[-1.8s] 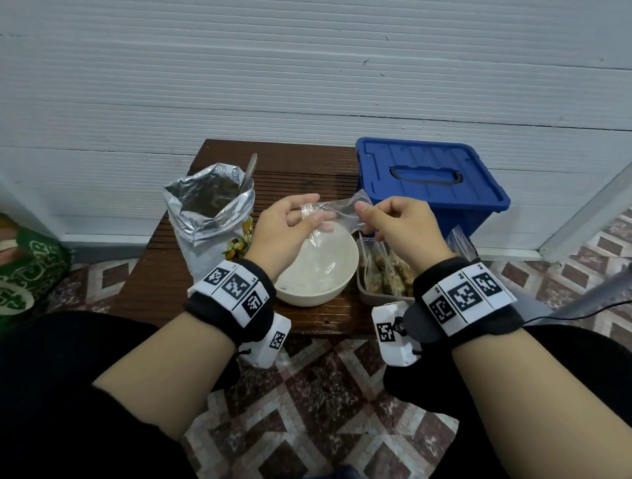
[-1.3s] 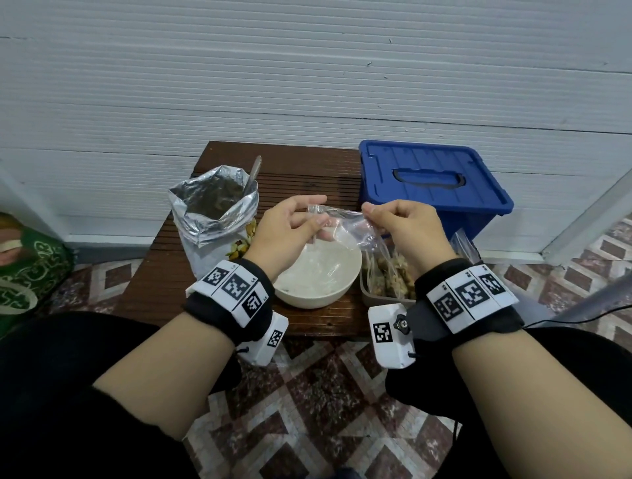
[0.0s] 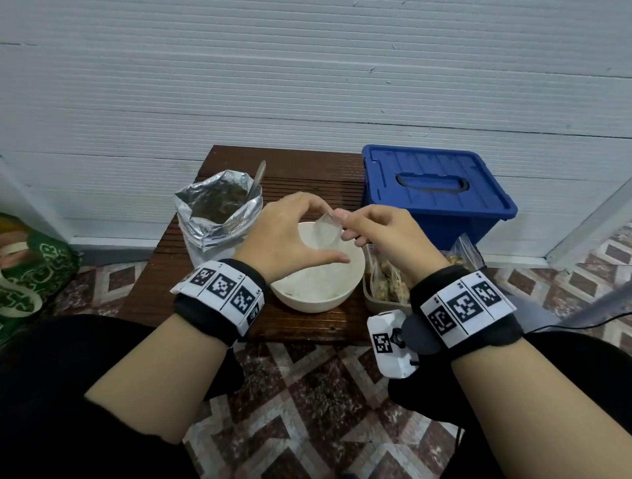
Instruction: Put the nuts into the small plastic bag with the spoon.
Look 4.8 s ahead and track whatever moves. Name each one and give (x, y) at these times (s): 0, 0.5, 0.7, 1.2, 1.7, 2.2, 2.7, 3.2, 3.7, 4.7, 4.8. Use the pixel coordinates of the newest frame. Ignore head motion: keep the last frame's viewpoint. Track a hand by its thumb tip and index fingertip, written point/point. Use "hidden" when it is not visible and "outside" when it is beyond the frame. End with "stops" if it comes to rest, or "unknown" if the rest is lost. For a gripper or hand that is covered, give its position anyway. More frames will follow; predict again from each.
small clear zip bag: (327, 230) (326, 228) (320, 221) (198, 139) (178, 176) (186, 188) (164, 174) (177, 183) (199, 187) (178, 183) (178, 183)
metal spoon: (258, 178) (258, 178) (258, 178) (258, 178) (243, 184) (233, 208) (255, 187) (274, 149) (259, 155) (230, 181) (222, 198)
left hand: (352, 261)/(333, 219) (347, 253)/(336, 218) (342, 243)/(326, 213) (232, 153)/(203, 123) (214, 198)/(187, 180) (218, 211)/(197, 182) (199, 199)/(179, 160) (208, 208)/(193, 171) (236, 210)/(220, 180) (210, 201)/(200, 183) (210, 201)/(201, 185)
right hand: (337, 212)/(340, 230) (343, 212)/(344, 229) (350, 198)/(342, 215) (293, 166)/(292, 173) (241, 175)/(248, 187) (229, 195)/(229, 203) (280, 156)/(268, 171) (308, 112)/(291, 123) (286, 122)/(269, 134) (229, 164)/(224, 170) (227, 193)/(224, 199)

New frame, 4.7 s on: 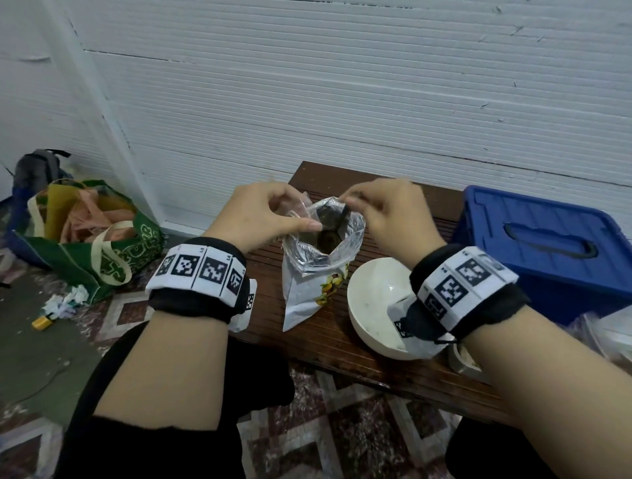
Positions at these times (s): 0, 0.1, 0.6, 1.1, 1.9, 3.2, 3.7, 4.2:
small clear zip bag: (294, 207) (295, 208) (297, 208) (293, 205) (307, 211) (299, 205) (297, 206) (286, 206)
metal spoon: (342, 212) (329, 227) (350, 224) (354, 224) (373, 185) (340, 236) (344, 233) (377, 210)
left hand: (322, 230)/(312, 209) (324, 231)/(312, 211) (324, 232)/(313, 211) (321, 224)/(313, 207) (334, 232)/(323, 202) (321, 222)/(313, 204) (324, 223)/(313, 208) (315, 215)/(304, 202)
right hand: (345, 196)/(337, 201) (334, 223)/(329, 227) (363, 198)/(355, 214) (393, 191)/(377, 201) (415, 148)/(397, 162) (339, 219)/(343, 236) (360, 204)/(349, 222) (414, 176)/(395, 188)

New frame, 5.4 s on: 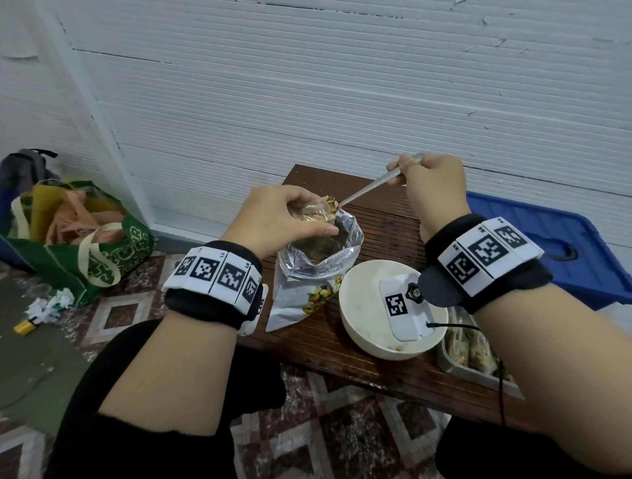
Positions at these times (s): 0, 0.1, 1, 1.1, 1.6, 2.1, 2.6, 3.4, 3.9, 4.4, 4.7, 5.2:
small clear zip bag: (311, 214) (314, 215) (308, 206) (299, 204) (284, 205) (342, 208) (443, 268) (478, 311) (578, 356) (585, 352) (588, 346) (596, 351)
metal spoon: (365, 190) (366, 188) (376, 167) (382, 168) (364, 213) (359, 217) (353, 221) stops
left hand: (339, 232)/(327, 203) (342, 231)/(328, 203) (332, 215)/(314, 198) (328, 211)/(312, 200) (311, 200)/(298, 191) (370, 186)/(361, 168) (447, 274)/(439, 236) (463, 325)/(455, 285) (426, 303)/(415, 284) (420, 315)/(407, 293) (412, 326)/(399, 298) (422, 328)/(416, 307)
right hand: (405, 155)/(384, 169) (406, 154)/(386, 166) (422, 131)/(402, 142) (433, 132)/(412, 141) (408, 180)/(391, 192) (388, 183)/(375, 205) (448, 244)/(442, 263) (473, 289)/(484, 303) (575, 326)/(575, 342) (542, 362)/(547, 368) (553, 363)/(557, 368) (541, 330)/(546, 339)

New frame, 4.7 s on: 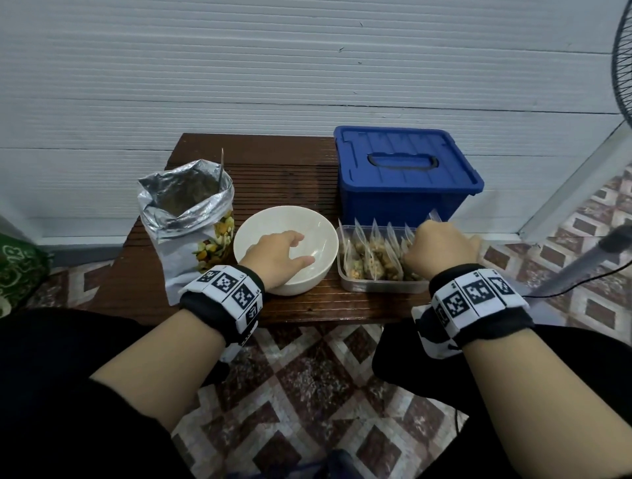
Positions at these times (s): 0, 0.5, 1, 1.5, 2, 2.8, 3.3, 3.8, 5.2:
small clear zip bag: (311, 250) (301, 253) (310, 224) (315, 220) (320, 229) (325, 242) (323, 234) (323, 233) (135, 171)
left hand: (313, 259)/(301, 238) (320, 257)/(314, 241) (327, 220)/(308, 220) (311, 201)/(296, 196) (306, 200)/(308, 207) (347, 275)/(346, 215) (345, 260)/(335, 219) (339, 247)/(332, 225) (162, 183)/(139, 153)
right hand: (422, 253)/(422, 255) (409, 228)/(415, 235) (330, 234)/(337, 223) (334, 233)/(333, 224) (342, 234)/(344, 209) (336, 231)/(344, 202) (343, 217)/(344, 200) (338, 227)/(343, 205) (208, 153)/(212, 163)

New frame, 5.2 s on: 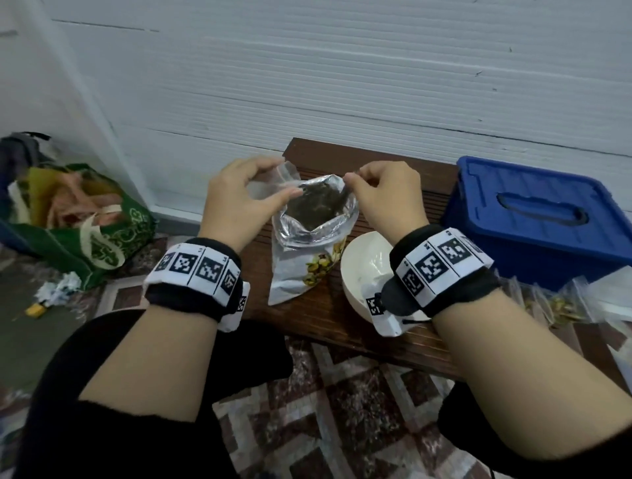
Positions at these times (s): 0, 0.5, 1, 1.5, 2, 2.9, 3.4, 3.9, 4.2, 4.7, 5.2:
small clear zip bag: (278, 180) (277, 185) (283, 189) (282, 187) (275, 182) (300, 197) (302, 195) (306, 194) (312, 195) (306, 188) (275, 180)
metal spoon: (344, 193) (324, 209) (317, 226) (342, 212) (368, 185) (369, 174) (369, 169) (367, 167) (360, 167) (346, 150) (377, 123)
left hand: (299, 195)/(284, 163) (302, 201)/(288, 165) (307, 204)/(295, 170) (306, 202)/(294, 166) (302, 200)/(289, 167) (331, 218)/(319, 190) (330, 223)/(322, 185) (337, 217)/(320, 185) (346, 217)/(328, 183) (343, 204)/(325, 181) (306, 181)/(292, 162)
right hand: (345, 173)/(344, 183) (324, 191)/(323, 202) (318, 208)/(317, 218) (367, 179)/(352, 197) (419, 143)/(399, 159) (413, 141)/(395, 155) (414, 133)/(397, 144) (413, 129)/(395, 141) (397, 133)/(382, 149) (386, 107)/(369, 119) (446, 65)/(427, 75)

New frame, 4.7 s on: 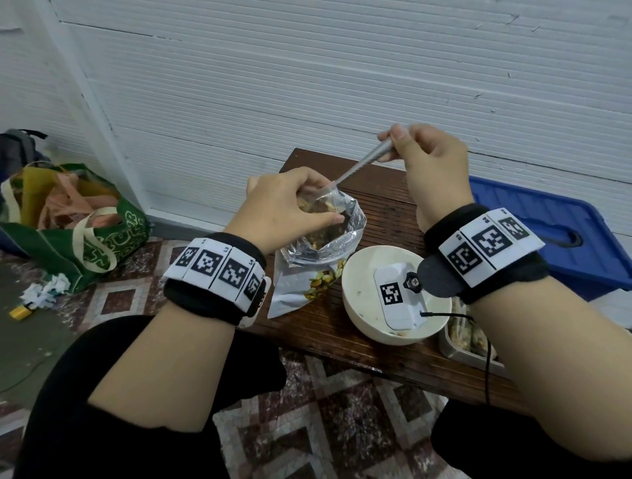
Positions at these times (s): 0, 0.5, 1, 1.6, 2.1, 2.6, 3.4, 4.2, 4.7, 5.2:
small clear zip bag: (314, 202) (284, 194) (282, 212) (282, 214) (281, 214) (297, 210) (310, 199) (287, 208) stops
metal spoon: (355, 168) (388, 144) (327, 229) (352, 216) (383, 191) (379, 182) (359, 167) (360, 198) (329, 231) (349, 216)
left hand: (351, 220)/(332, 197) (314, 196)/(300, 176) (317, 218)/(308, 192) (313, 212)/(307, 192) (313, 219)/(303, 203) (331, 226)/(315, 202) (352, 211)/(332, 193) (318, 200)/(304, 197) stops
right hand: (396, 128)/(380, 139) (457, 92)/(438, 101) (329, 217)/(322, 221) (392, 184)/(375, 203) (439, 164)/(419, 169) (431, 145)/(412, 157) (412, 127)/(396, 131) (407, 153)/(393, 159) (334, 213)/(331, 225) (395, 183)/(379, 205)

